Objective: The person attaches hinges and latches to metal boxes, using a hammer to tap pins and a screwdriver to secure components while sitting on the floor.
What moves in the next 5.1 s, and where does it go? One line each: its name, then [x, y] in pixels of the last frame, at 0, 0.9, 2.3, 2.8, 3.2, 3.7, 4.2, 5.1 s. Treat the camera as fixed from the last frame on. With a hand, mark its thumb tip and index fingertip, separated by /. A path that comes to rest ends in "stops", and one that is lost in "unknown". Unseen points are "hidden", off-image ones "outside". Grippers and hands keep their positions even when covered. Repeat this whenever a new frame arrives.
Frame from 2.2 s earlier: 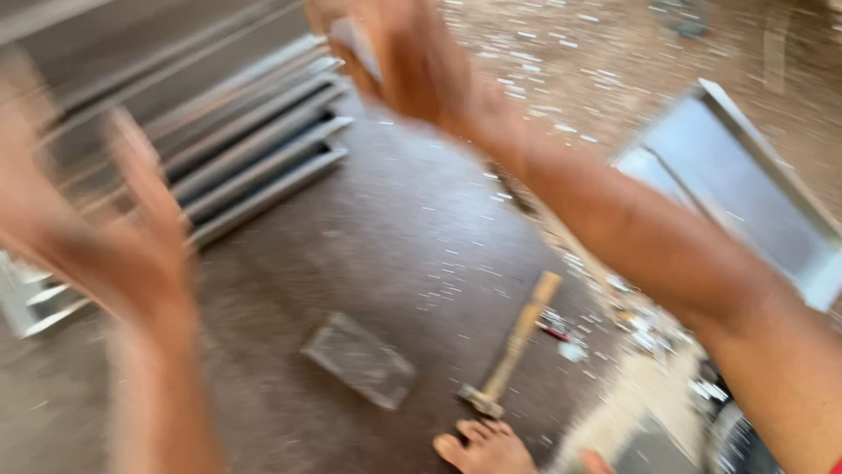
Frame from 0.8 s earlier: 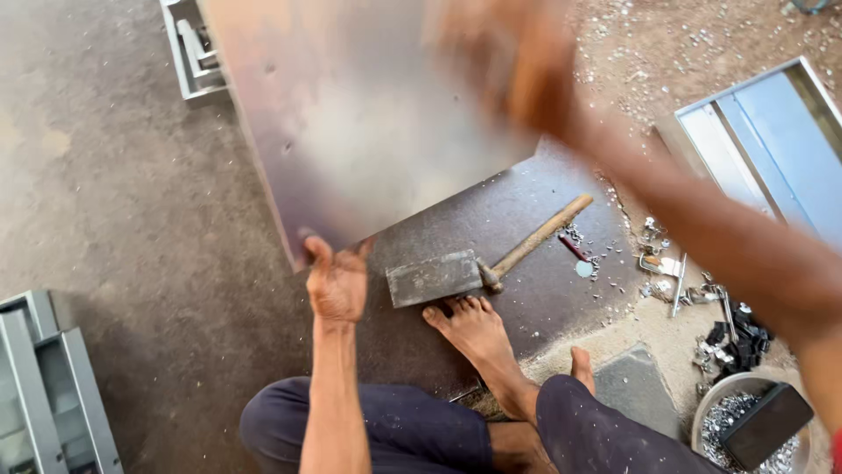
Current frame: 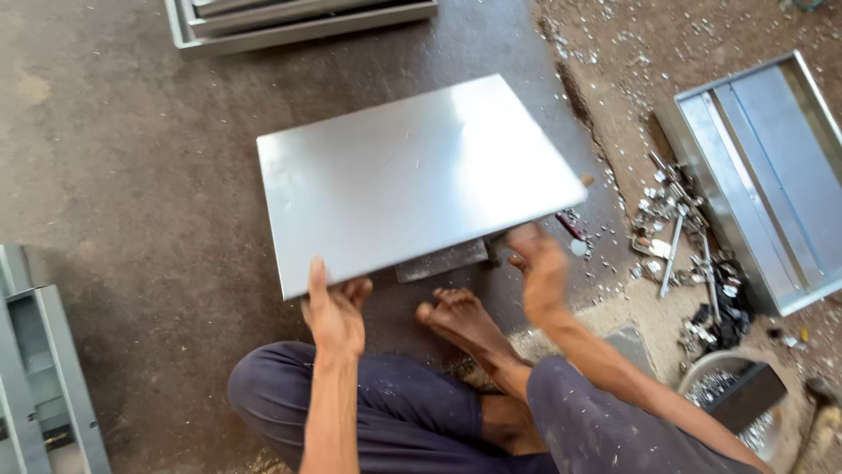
wooden-handled hammer: [507, 245] [507, 245] [507, 245] [612, 213] [609, 301] [628, 347] stops
steel latch rod with hasp: [671, 255] [671, 255] [671, 255] [671, 255] [671, 255] [671, 255] [671, 255] [653, 231]
left hand: [316, 258]/[327, 250] [529, 271]/[524, 265] [557, 261]/[558, 251] [538, 257]/[538, 248] [548, 256]/[537, 251] [605, 247]/[605, 236] [627, 209]/[632, 212] [617, 206]/[615, 206]
right hand: [502, 241]/[507, 220] [663, 265]/[669, 255] [600, 181]/[587, 176] [651, 238]/[653, 233] [631, 344]/[624, 366] [639, 384]/[646, 388] [642, 270]/[645, 260] [682, 254]/[679, 254]

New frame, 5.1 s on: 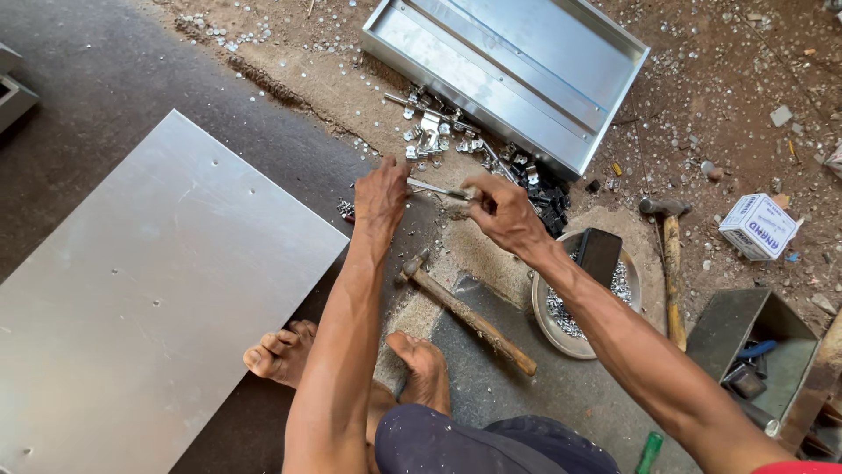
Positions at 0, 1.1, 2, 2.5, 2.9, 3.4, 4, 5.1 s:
steel latch rod with hasp: [438, 191] [211, 324] [142, 473] [152, 467] [25, 447] [49, 438] [75, 449] [101, 424]
small steel latch bracket: hidden [146, 369] [173, 347] [184, 363] [205, 349] [191, 355] [229, 361] [240, 359]
left hand: [402, 178]/[400, 177] [194, 378]/[157, 365] [169, 360]/[170, 345] [179, 371]/[189, 358] [199, 357]/[199, 357] [233, 395]/[227, 382] [235, 377]/[213, 367] [197, 346]/[139, 330]
right hand: [469, 203]/[469, 201] [331, 272]/[329, 272] [285, 354]/[286, 360] [294, 346]/[287, 354] [248, 316]/[243, 330] [241, 340]/[233, 341] [258, 331]/[223, 326] [352, 201]/[348, 194]

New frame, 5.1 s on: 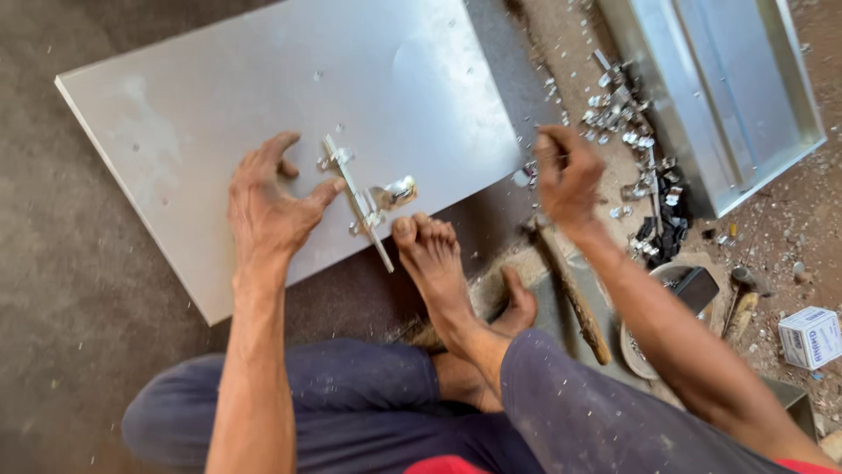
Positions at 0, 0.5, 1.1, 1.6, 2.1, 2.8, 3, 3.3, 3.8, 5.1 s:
steel latch rod with hasp: [359, 203] [341, 212] [333, 213] [334, 214] [328, 218] [333, 219] [334, 219] [332, 217] [332, 218] [343, 206]
red marker pen: hidden [568, 130] [385, 215] [368, 227] [381, 190] [346, 145] [329, 155] [350, 149] [426, 180] [412, 187]
left hand: [338, 188]/[294, 140] [362, 223]/[317, 139] [358, 220]/[318, 132] [354, 222]/[319, 135] [357, 220]/[316, 136] [353, 219]/[319, 138] [351, 217]/[318, 138] [353, 219]/[316, 140] [359, 216]/[300, 139] [387, 210]/[381, 183]
right hand: [531, 140]/[528, 132] [538, 142]/[546, 117] [383, 226]/[379, 208] [368, 236]/[362, 220] [366, 198]/[362, 190] [342, 154]/[340, 144] [328, 166]/[323, 155] [352, 156]/[348, 147] [430, 181]/[423, 193] [405, 193]/[402, 181]

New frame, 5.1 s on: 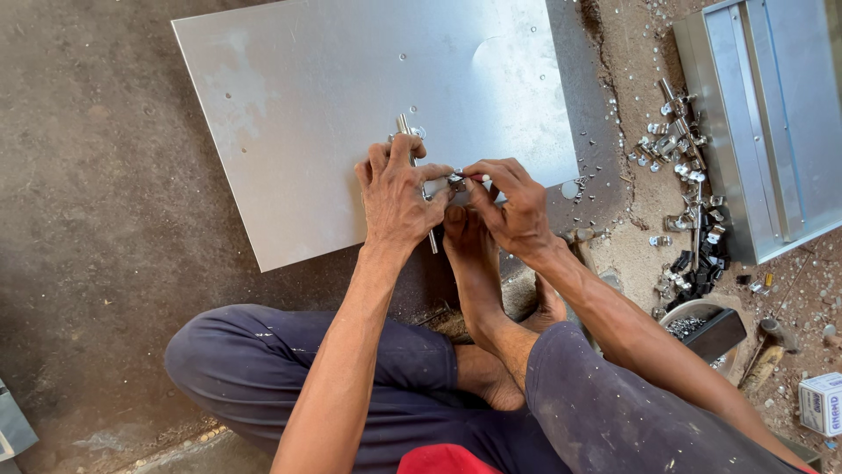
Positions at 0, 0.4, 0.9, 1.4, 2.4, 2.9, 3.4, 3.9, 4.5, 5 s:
wooden-handled hammer: [567, 261] [567, 261] [567, 261] [567, 261] [567, 261] [602, 259] [536, 242] [549, 233] [545, 246] [539, 230]
steel latch rod with hasp: [418, 183] [419, 188] [391, 260] [389, 282] stops
red marker pen: [479, 179] [527, 201] hidden hidden hidden hidden hidden hidden hidden hidden
steel hole punch: hidden hidden hidden hidden hidden [404, 189] [379, 175] [412, 186] [400, 183] [435, 179]
small steel latch bracket: hidden [422, 205] [416, 221] [411, 236] hidden hidden hidden hidden hidden hidden
small steel latch staple: [455, 180] [453, 185] [462, 182] [550, 195] [543, 191] stops
left hand: [448, 198]/[448, 172] [446, 190]/[421, 138] [411, 268]/[418, 229] [319, 217]/[348, 228] [411, 301]/[402, 283] [421, 181]/[428, 178] [411, 186]/[405, 167] [417, 191]/[415, 180] [419, 184]/[419, 175] [437, 184]/[433, 175]
right hand: [471, 184]/[470, 172] [520, 207]/[523, 206] [478, 195]/[482, 178] [543, 198]/[547, 187] [561, 233]/[568, 222] [596, 300]/[598, 281] [558, 295]/[553, 273] [579, 287]/[561, 284] [559, 289]/[555, 287] [569, 284]/[563, 288]

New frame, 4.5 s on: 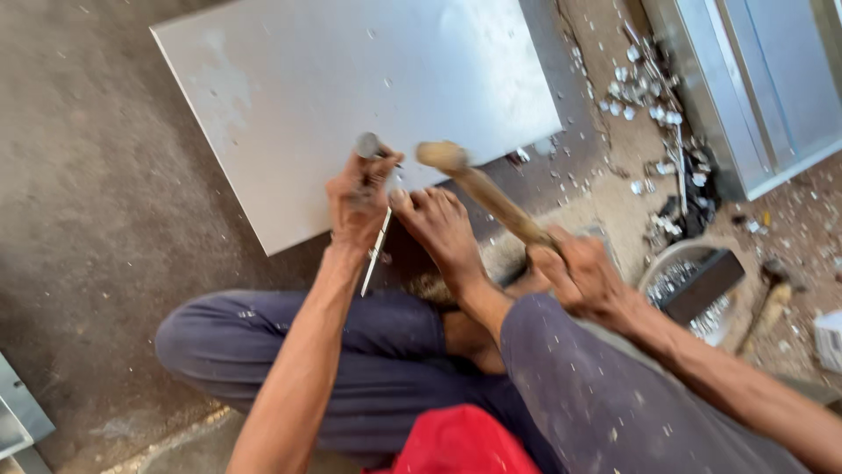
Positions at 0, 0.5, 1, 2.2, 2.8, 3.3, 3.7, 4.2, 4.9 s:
wooden-handled hammer: [497, 204] [487, 191] [543, 184] [602, 199] [576, 86] [472, 144] [437, 165] [467, 148] [456, 140]
steel hole punch: [370, 155] [407, 147] [435, 120] [444, 143] [204, 171] [300, 136] [321, 95] [362, 111] [372, 107]
left hand: [389, 154]/[388, 145] [409, 152]/[404, 144] [438, 126]/[433, 121] [445, 148]/[445, 134] [262, 166]/[241, 151] [305, 139]/[307, 125] [338, 104]/[339, 98] [367, 119]/[360, 112] [366, 115]/[363, 105]
right hand: [534, 249]/[533, 247] [545, 243]/[542, 248] [573, 244]/[576, 260] [602, 248]/[584, 245] [554, 143]/[562, 162] [502, 198]/[504, 189] [468, 214]/[475, 206] [492, 205]/[509, 212] [500, 194]/[513, 198]

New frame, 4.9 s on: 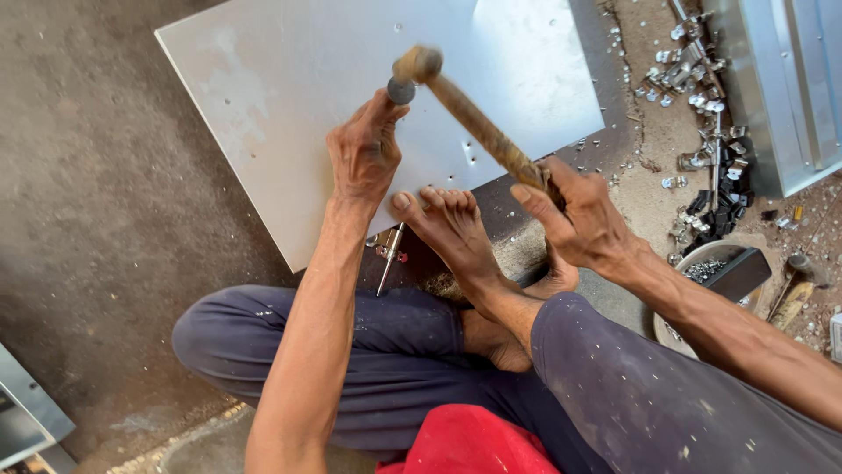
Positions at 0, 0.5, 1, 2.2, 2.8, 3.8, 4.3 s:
wooden-handled hammer: [484, 132] [524, 130] [577, 112] [541, 196] [572, 240] [561, 227] [561, 227]
steel latch rod with hasp: [391, 254] [391, 254] [391, 254] [391, 254] [391, 254] [392, 239] [372, 227]
steel hole punch: [400, 96] [382, 72] [407, 79] [298, 104] hidden hidden hidden
left hand: [394, 104]/[391, 94] [390, 81]/[393, 81] [411, 91]/[409, 81] [340, 124]/[348, 131] [378, 239]/[379, 228] [378, 264]/[373, 237] [362, 245]/[349, 230]
right hand: [532, 191]/[544, 194] [544, 197]/[556, 206] [576, 192]/[576, 189] [577, 243]/[583, 229] [577, 217]/[576, 194] [623, 91]/[623, 79] [544, 139]/[542, 142]

